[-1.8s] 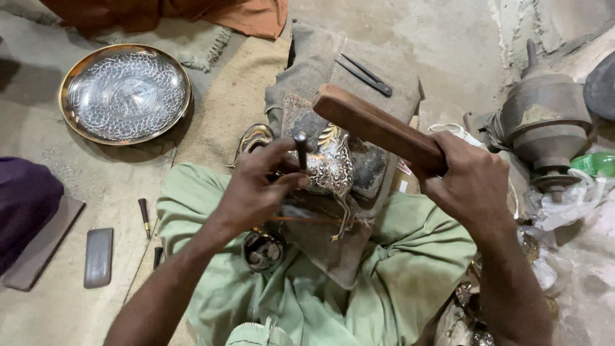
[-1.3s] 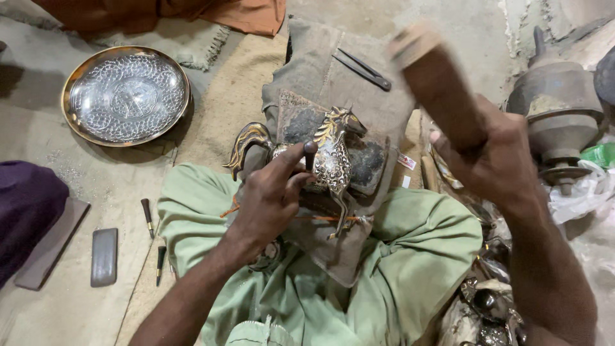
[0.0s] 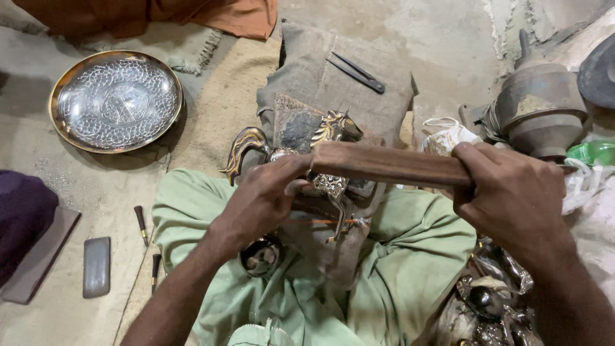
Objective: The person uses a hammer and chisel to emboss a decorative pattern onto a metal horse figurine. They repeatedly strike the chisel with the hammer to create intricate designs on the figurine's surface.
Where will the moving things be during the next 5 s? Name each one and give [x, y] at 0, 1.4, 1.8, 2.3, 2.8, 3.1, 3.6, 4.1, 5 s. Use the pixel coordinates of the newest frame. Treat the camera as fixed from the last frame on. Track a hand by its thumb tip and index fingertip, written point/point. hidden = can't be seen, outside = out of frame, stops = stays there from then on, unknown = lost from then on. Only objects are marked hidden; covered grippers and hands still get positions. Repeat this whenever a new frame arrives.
wooden bar hammer: [423, 170] [411, 157] [425, 108] [437, 101] [429, 140] [428, 142] [439, 141] [406, 148] [425, 128]
small dark-handled chisel: [310, 175] [302, 170] [322, 161] [322, 162] [294, 175] [295, 187] hidden hidden hidden
left hand: [288, 186]/[317, 155] [320, 186]/[304, 158] [322, 178]/[318, 144] [323, 180]/[320, 146] [312, 185]/[292, 163] [312, 191]/[289, 174] [307, 195]/[292, 175] [307, 192]/[289, 177] [316, 191]/[295, 177]
right hand: [453, 178]/[462, 161] [445, 182]/[438, 137] [455, 127]/[455, 95] [466, 125]/[473, 88] [459, 151]/[452, 114] [444, 135]/[424, 114] [452, 139]/[440, 118] [444, 144]/[433, 113] [424, 132]/[418, 106]

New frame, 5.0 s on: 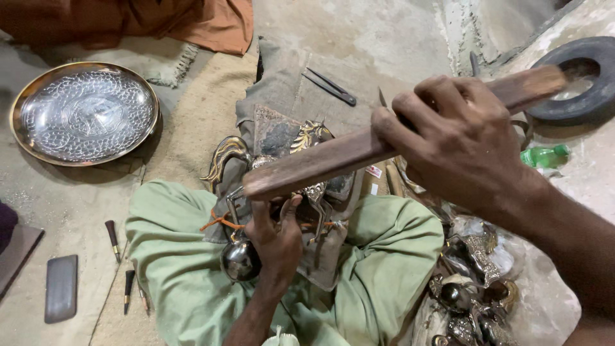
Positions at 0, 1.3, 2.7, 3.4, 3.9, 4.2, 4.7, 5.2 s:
wooden bar hammer: [394, 136] [398, 132] [394, 136] [370, 123] [374, 130] [381, 134] [376, 125] [394, 130]
small dark-handled chisel: hidden [282, 195] [287, 187] [289, 190] [288, 189] [289, 191] [298, 185] [297, 182]
left hand: [295, 199]/[275, 185] [298, 196]/[281, 179] [302, 196]/[280, 177] [302, 201]/[287, 182] [305, 198]/[289, 183] [303, 201]/[291, 184] [309, 196]/[299, 175] [312, 197]/[295, 173]
right hand: [394, 140]/[387, 116] [402, 137]/[392, 113] [403, 136]/[400, 116] [406, 124]/[400, 93] [409, 133]/[402, 102] [409, 129]/[402, 112] [411, 131]/[405, 103] [423, 133]/[417, 102]

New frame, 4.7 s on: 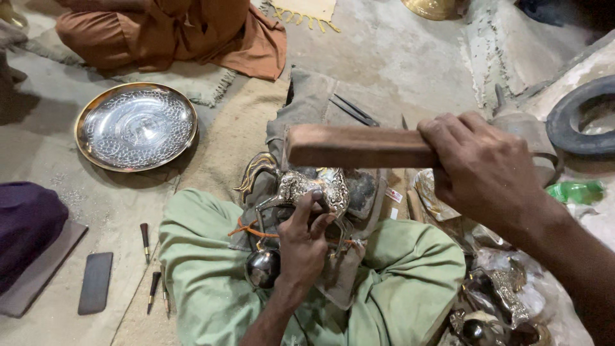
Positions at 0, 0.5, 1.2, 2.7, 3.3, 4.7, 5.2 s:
wooden bar hammer: [399, 149] [416, 154] [431, 163] [432, 154] [439, 160] [429, 156] [424, 161]
small dark-handled chisel: [320, 202] [319, 199] [313, 208] [323, 197] [328, 198] [338, 199] [338, 201]
left hand: [329, 214]/[321, 192] [332, 214]/[318, 190] [327, 216]/[320, 196] [331, 218]/[324, 189] [334, 217]/[328, 185] [335, 220]/[335, 185] [327, 223]/[338, 185]
right hand: [433, 156]/[428, 129] [445, 159]/[440, 129] [445, 168]/[431, 145] [457, 163]/[445, 139] [455, 167]/[445, 145] [460, 172]/[447, 139] [465, 177]/[453, 150]

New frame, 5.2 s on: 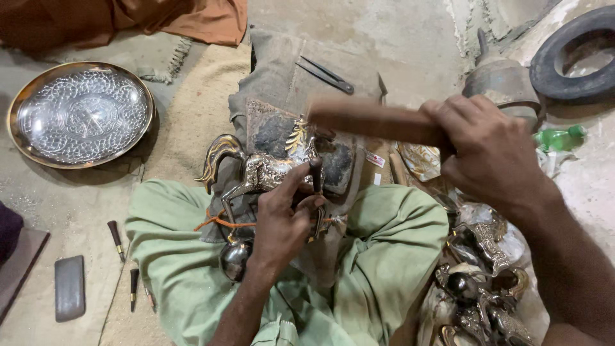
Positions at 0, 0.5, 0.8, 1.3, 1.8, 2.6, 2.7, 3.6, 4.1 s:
wooden bar hammer: [404, 125] [413, 134] [427, 140] [428, 146] [408, 137] [408, 132] [379, 123] [407, 132] [409, 131]
small dark-handled chisel: [316, 177] [320, 176] [320, 176] [323, 178] [289, 183] [305, 184] [304, 181] [309, 187] [313, 189]
left hand: [307, 200]/[313, 160] [310, 200]/[317, 161] [316, 199]/[314, 161] [316, 201]/[320, 166] [307, 204]/[292, 183] [317, 204]/[297, 174] [318, 203]/[299, 175] [323, 203]/[302, 174] [321, 207]/[304, 175]
right hand: [446, 138]/[433, 109] [450, 153]/[427, 115] [451, 154]/[432, 123] [442, 168]/[434, 127] [454, 157]/[446, 119] [439, 132]/[419, 111] [432, 136]/[422, 105] [440, 134]/[416, 107] [441, 134]/[420, 108]

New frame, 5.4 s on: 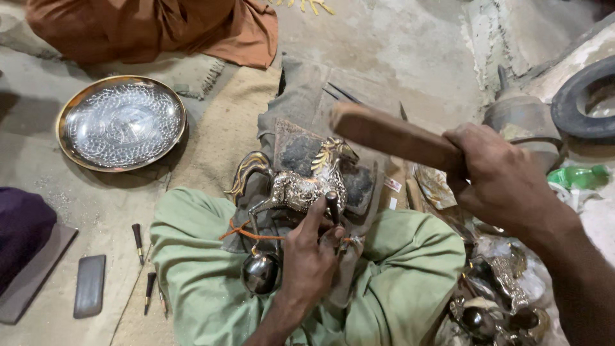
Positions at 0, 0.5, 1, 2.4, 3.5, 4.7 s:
wooden bar hammer: [418, 146] [408, 147] [410, 166] [414, 159] [423, 223] [458, 267]
small dark-handled chisel: [333, 208] [327, 210] [325, 212] [327, 217] [361, 210] [371, 218]
left hand: [337, 228]/[326, 191] [337, 234]/[324, 202] [324, 240]/[320, 200] [330, 241]/[320, 205] [343, 226]/[375, 199] [346, 233]/[384, 212]
right hand: [451, 167]/[446, 146] [454, 172]/[446, 146] [454, 195]/[445, 155] [456, 187]/[454, 154] [407, 258]/[432, 233] [429, 279]/[461, 265]

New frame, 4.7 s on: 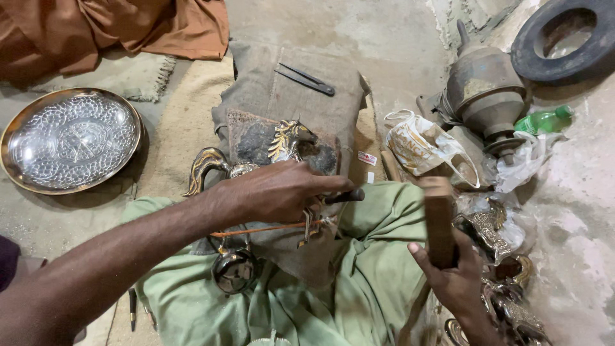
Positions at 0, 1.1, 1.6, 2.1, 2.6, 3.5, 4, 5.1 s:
wooden bar hammer: [440, 231] [446, 222] [412, 223] [434, 218] [449, 208] [399, 195] [392, 194] [382, 198]
small dark-handled chisel: [343, 197] [342, 200] [339, 199] [338, 199] [328, 197] [297, 200] hidden hidden
left hand: [320, 217]/[355, 189] [316, 219]/[352, 194] [313, 222]/[345, 190] [314, 223]/[348, 192] [311, 227]/[332, 188] [287, 200]/[308, 191] [292, 207]/[306, 191] [281, 203]/[294, 191]
right hand: [414, 247]/[442, 228] [412, 239]/[439, 227] [418, 247]/[429, 221] [421, 239]/[445, 213] [433, 228]/[453, 196] [447, 215]/[433, 169] [436, 219]/[424, 169] [422, 219]/[412, 179]

